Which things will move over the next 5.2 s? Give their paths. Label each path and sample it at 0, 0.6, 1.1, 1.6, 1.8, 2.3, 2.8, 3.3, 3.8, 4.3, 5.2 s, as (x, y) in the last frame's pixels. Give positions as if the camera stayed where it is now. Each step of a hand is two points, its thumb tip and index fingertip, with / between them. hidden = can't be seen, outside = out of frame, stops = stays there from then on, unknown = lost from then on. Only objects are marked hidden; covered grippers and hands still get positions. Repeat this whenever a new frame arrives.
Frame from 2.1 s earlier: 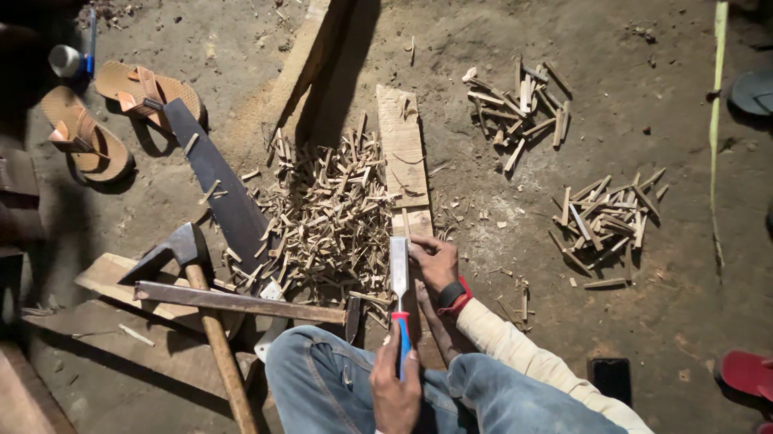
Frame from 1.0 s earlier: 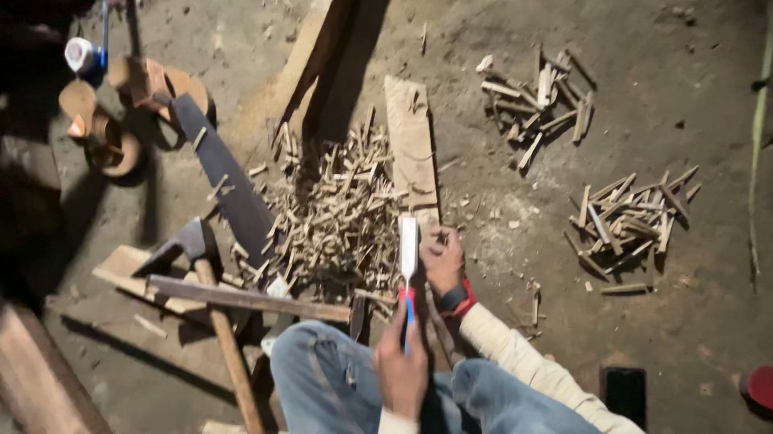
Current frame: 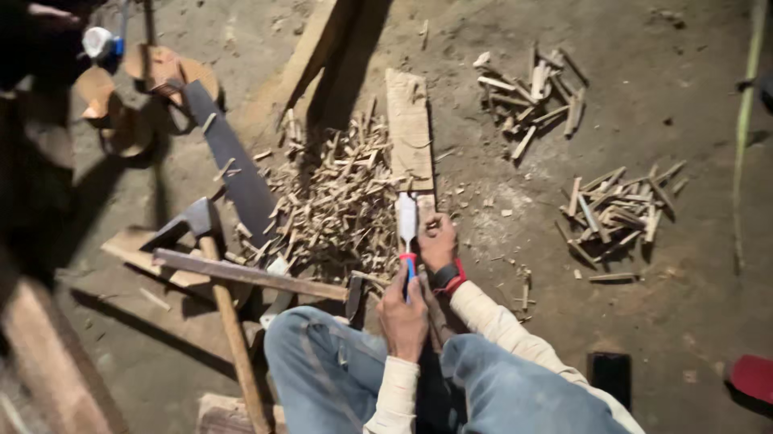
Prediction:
chisel with blue and red handle: (407, 250) (391, 277) (392, 277) (402, 291) (403, 293) (400, 251) (401, 256) (398, 246) (382, 272) (391, 273) (405, 291)
left hand: (414, 273)/(403, 256) (396, 312)/(384, 291) (397, 313)/(385, 292) (407, 332)/(397, 308) (407, 332)/(398, 310) (403, 286)/(396, 268) (404, 288)/(396, 272) (400, 267)/(392, 251) (383, 306)/(378, 287) (393, 307)/(383, 287) (408, 329)/(399, 309)

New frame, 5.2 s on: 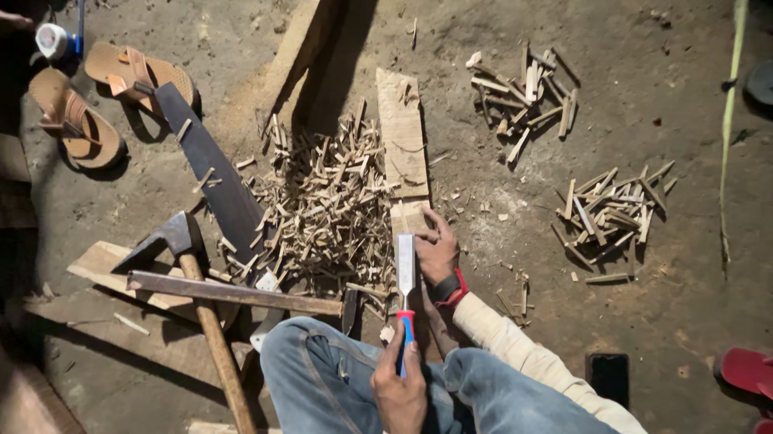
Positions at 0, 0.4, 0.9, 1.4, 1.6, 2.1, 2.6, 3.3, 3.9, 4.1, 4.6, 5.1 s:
chisel with blue and red handle: (405, 304) (398, 265) (405, 283) (394, 269) (392, 298) (402, 289) (403, 281) (402, 270) (402, 275) (400, 259) (390, 285) (395, 284)
thin wooden peg: (403, 218) (403, 215) (402, 211) (405, 214) (406, 215) (404, 211) (402, 210) hidden hidden hidden (410, 223) (557, 224)
left hand: (410, 344)/(399, 322) (400, 300)/(393, 280) (405, 315)/(398, 299) (392, 304)/(387, 284) (403, 337)/(388, 311) (410, 331)/(396, 303) (410, 311)/(398, 290) (409, 303)/(399, 283) (407, 307)/(397, 289) (407, 296)/(397, 279) (401, 322)/(384, 299) (409, 319)/(385, 293)
right hand: (412, 237)/(425, 208) (410, 236)/(429, 206) (409, 238)/(430, 203) (409, 233)/(422, 207) (414, 232)/(414, 219) (412, 234)/(412, 219) (412, 235)/(412, 226) (412, 236)/(412, 228) (411, 236)/(410, 228) (412, 236)/(410, 228) (410, 230)/(410, 223) (566, 230)/(566, 223)

